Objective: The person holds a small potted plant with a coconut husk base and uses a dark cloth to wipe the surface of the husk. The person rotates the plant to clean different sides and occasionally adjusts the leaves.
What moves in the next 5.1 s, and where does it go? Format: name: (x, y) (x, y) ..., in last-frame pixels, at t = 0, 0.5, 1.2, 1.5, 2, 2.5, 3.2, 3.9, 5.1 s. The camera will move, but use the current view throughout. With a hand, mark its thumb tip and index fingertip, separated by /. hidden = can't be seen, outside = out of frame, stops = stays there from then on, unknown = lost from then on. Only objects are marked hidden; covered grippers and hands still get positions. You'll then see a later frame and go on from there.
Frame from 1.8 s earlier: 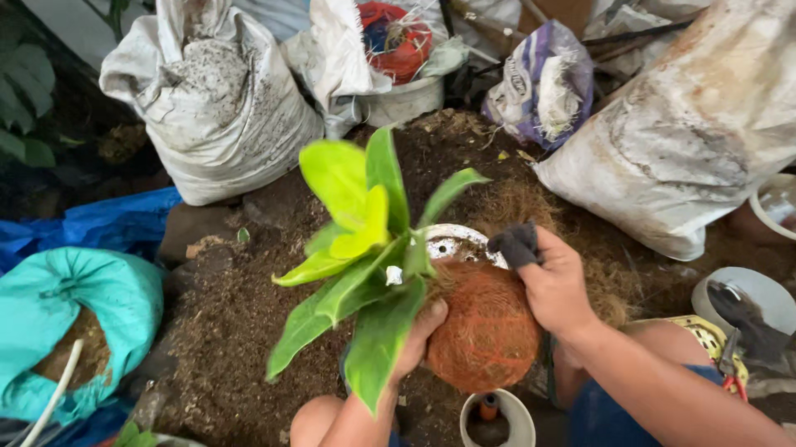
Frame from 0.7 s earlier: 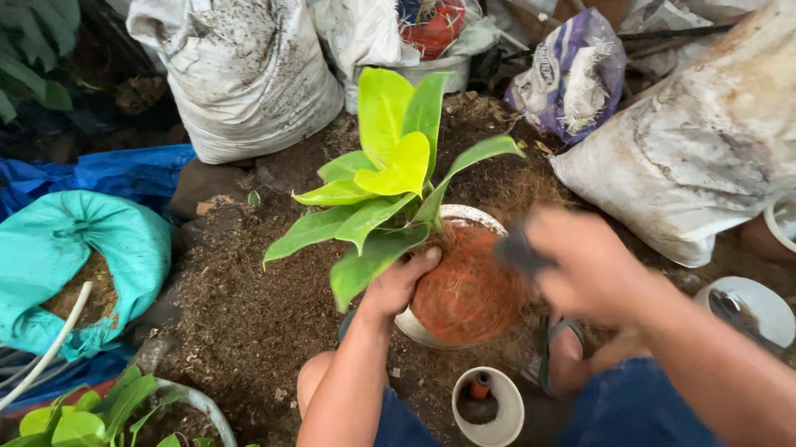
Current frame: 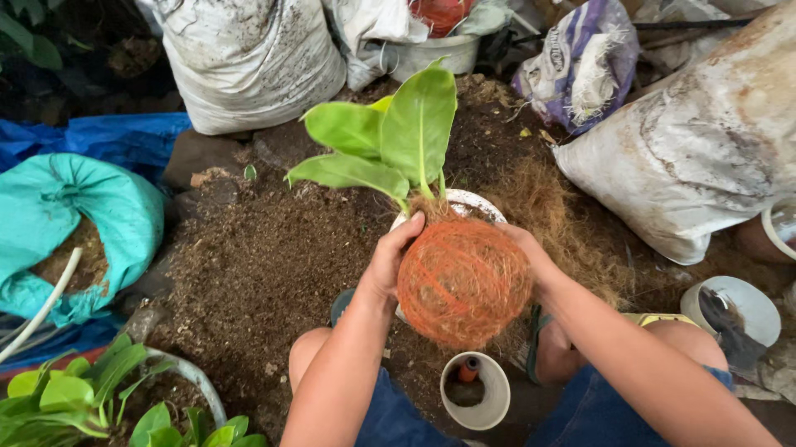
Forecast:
leafy plant with coconut husk ball: (448, 248) (415, 217) (427, 231) (446, 241) (464, 219) (468, 230) (424, 220) (425, 195) (358, 196)
dark gray cloth: (478, 273) (490, 371) (478, 325) (519, 272) (513, 304) (579, 213) (512, 254) (472, 280) (635, 232)
left hand: (416, 215)/(446, 211) (386, 193)/(415, 195) (395, 202)/(420, 203) (420, 211)/(445, 211) (435, 189)/(463, 194) (449, 199)/(470, 206) (397, 184)/(427, 183) (386, 172)/(414, 171) (322, 198)/(340, 169)
right hand: (493, 230)/(471, 232) (513, 381)/(502, 360) (483, 329)/(474, 316) (527, 282)/(514, 267) (511, 311)/(506, 305) (572, 221)/(571, 215) (467, 242)/(452, 239) (465, 280)/(452, 275) (613, 240)/(616, 224)

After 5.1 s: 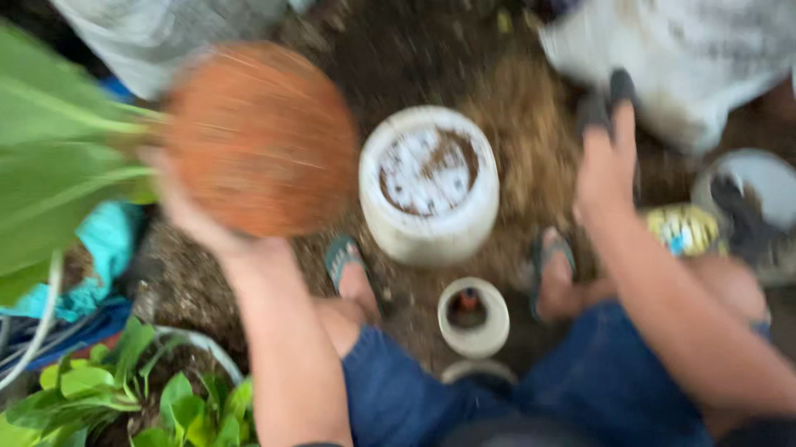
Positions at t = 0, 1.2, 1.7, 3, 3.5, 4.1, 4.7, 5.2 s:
leafy plant with coconut husk ball: (224, 137) (403, 134) (410, 159) (396, 139) (433, 134) (424, 145) (438, 120) (417, 115)
left hand: (160, 154)/(191, 104) (347, 133)/(373, 113) (343, 151)/(376, 130) (352, 137)/(389, 117) (339, 141)/(399, 114) (358, 152)/(401, 127) (355, 151)/(391, 126) (341, 142)/(384, 115)
right hand: (578, 121)/(583, 97) (463, 71)/(420, 76) (464, 70)/(426, 83) (476, 117)/(446, 100) (468, 87)/(440, 84) (481, 68)/(451, 62) (439, 111)/(424, 81) (443, 116)/(437, 70)

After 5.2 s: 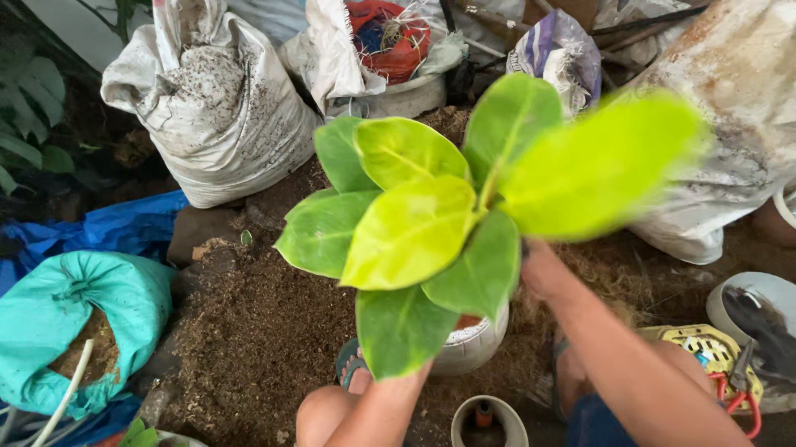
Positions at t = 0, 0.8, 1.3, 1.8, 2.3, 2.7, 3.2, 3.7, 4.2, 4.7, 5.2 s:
leafy plant with coconut husk ball: (463, 246) (456, 245) (467, 236) (488, 242) (480, 253) (485, 241) (462, 259) (465, 260) (479, 278) (482, 265) (481, 261)
dark gray cloth: hidden hidden hidden hidden hidden (511, 273) (484, 287) hidden hidden hidden hidden
left hand: (400, 262)/(435, 244) (393, 261)/(432, 239) (388, 272)/(426, 246) (401, 273)/(447, 250) (394, 270)/(462, 258) (392, 270)/(448, 246) (399, 265)/(441, 244) (406, 271)/(452, 251) (402, 272)/(436, 255) (380, 279)/(405, 248) (381, 275)/(413, 250)
right hand: (485, 249)/(477, 214) (483, 265)/(473, 224) unknown

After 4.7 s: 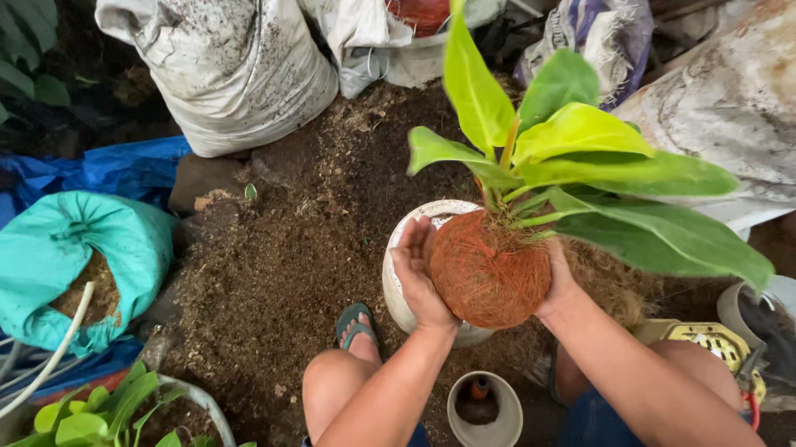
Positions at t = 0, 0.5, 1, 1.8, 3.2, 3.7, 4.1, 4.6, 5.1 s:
leafy plant with coconut husk ball: (498, 242) (496, 239) (489, 227) (501, 232) (497, 224) (509, 246) (510, 221) (474, 239) (471, 215)
dark gray cloth: hidden hidden hidden hidden (516, 273) (521, 284) (541, 253) (506, 273) (513, 260)
left hand: (391, 250)/(418, 220) (392, 246)/(426, 223) (406, 233)/(448, 216) (374, 246)/(407, 221) (399, 239)/(449, 212) (410, 239)/(474, 226) (406, 241)/(463, 218) (410, 236)/(464, 215) (417, 241)/(466, 222)
right hand: (536, 219)/(497, 214) (536, 224)/(500, 217) (531, 231)/(496, 222) (542, 223)/(501, 214) (513, 251)/(509, 225) (532, 248)/(528, 229) (519, 260)/(520, 214) (503, 260)/(504, 223) (492, 248)/(511, 196)

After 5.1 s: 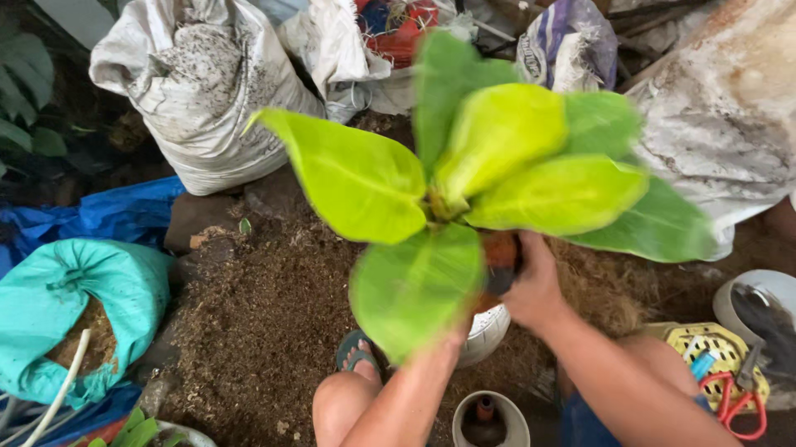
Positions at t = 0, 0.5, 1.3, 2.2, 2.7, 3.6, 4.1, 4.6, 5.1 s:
leafy plant with coconut husk ball: (458, 236) (448, 262) (453, 265) (449, 246) (454, 250) (485, 256) (479, 269) (480, 266) (481, 239)
dark gray cloth: (500, 278) (512, 270) hidden (556, 211) (493, 305) hidden hidden hidden hidden
left hand: (407, 264)/(454, 242) (413, 272)/(456, 255) (403, 266)/(437, 249) (392, 252)/(427, 231) (390, 249)/(428, 227) (402, 251)/(423, 235) (418, 254)/(430, 243) (388, 254)/(440, 237) (397, 263)/(434, 239)
right hand: (478, 268)/(494, 215) (499, 257)/(486, 227) (504, 243)/(490, 228) (527, 217)/(525, 199) (485, 290)/(479, 237) (523, 226)/(493, 227) (507, 236)/(475, 237) (515, 227)/(478, 225) (521, 211)/(481, 210)

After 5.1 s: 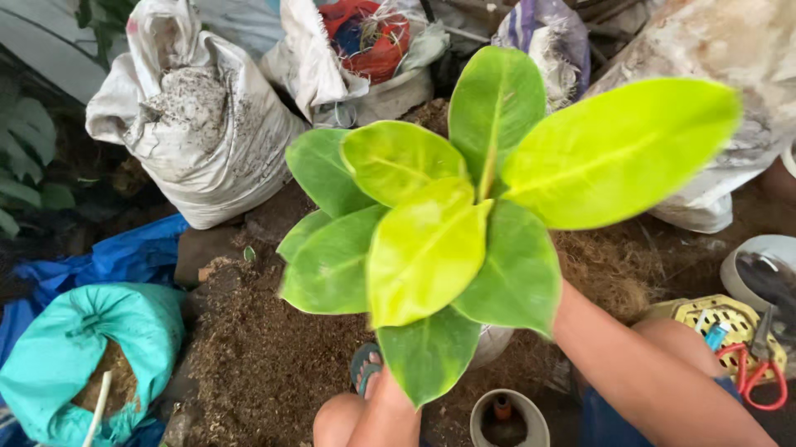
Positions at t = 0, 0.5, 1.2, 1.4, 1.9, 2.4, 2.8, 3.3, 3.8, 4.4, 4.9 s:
leafy plant with coconut husk ball: (466, 242) (451, 251) (469, 242) (485, 253) (438, 247) (449, 233) (447, 226) (467, 232) (481, 251) (464, 255) (484, 248)
dark gray cloth: hidden (514, 215) hidden hidden hidden hidden hidden (500, 268) (503, 299) (473, 298) (539, 267)
left hand: (386, 275)/(421, 246) (385, 262)/(419, 238) (393, 270)/(423, 249) (410, 278)/(447, 260) (391, 263)/(424, 242) (419, 267)/(452, 249) (397, 266)/(428, 247) (384, 283)/(417, 249) (387, 282)/(428, 251) (386, 292)/(404, 253) (370, 289)/(408, 249)
right hand: (501, 210)/(464, 213) (517, 213)/(476, 205) (505, 224)/(480, 221) (511, 231)/(487, 230) (504, 242)/(486, 235) (513, 229)/(481, 216) (497, 239)/(481, 219) (491, 257)/(494, 221) (490, 302)/(483, 267) (460, 301)/(458, 256) (532, 257)/(488, 244)

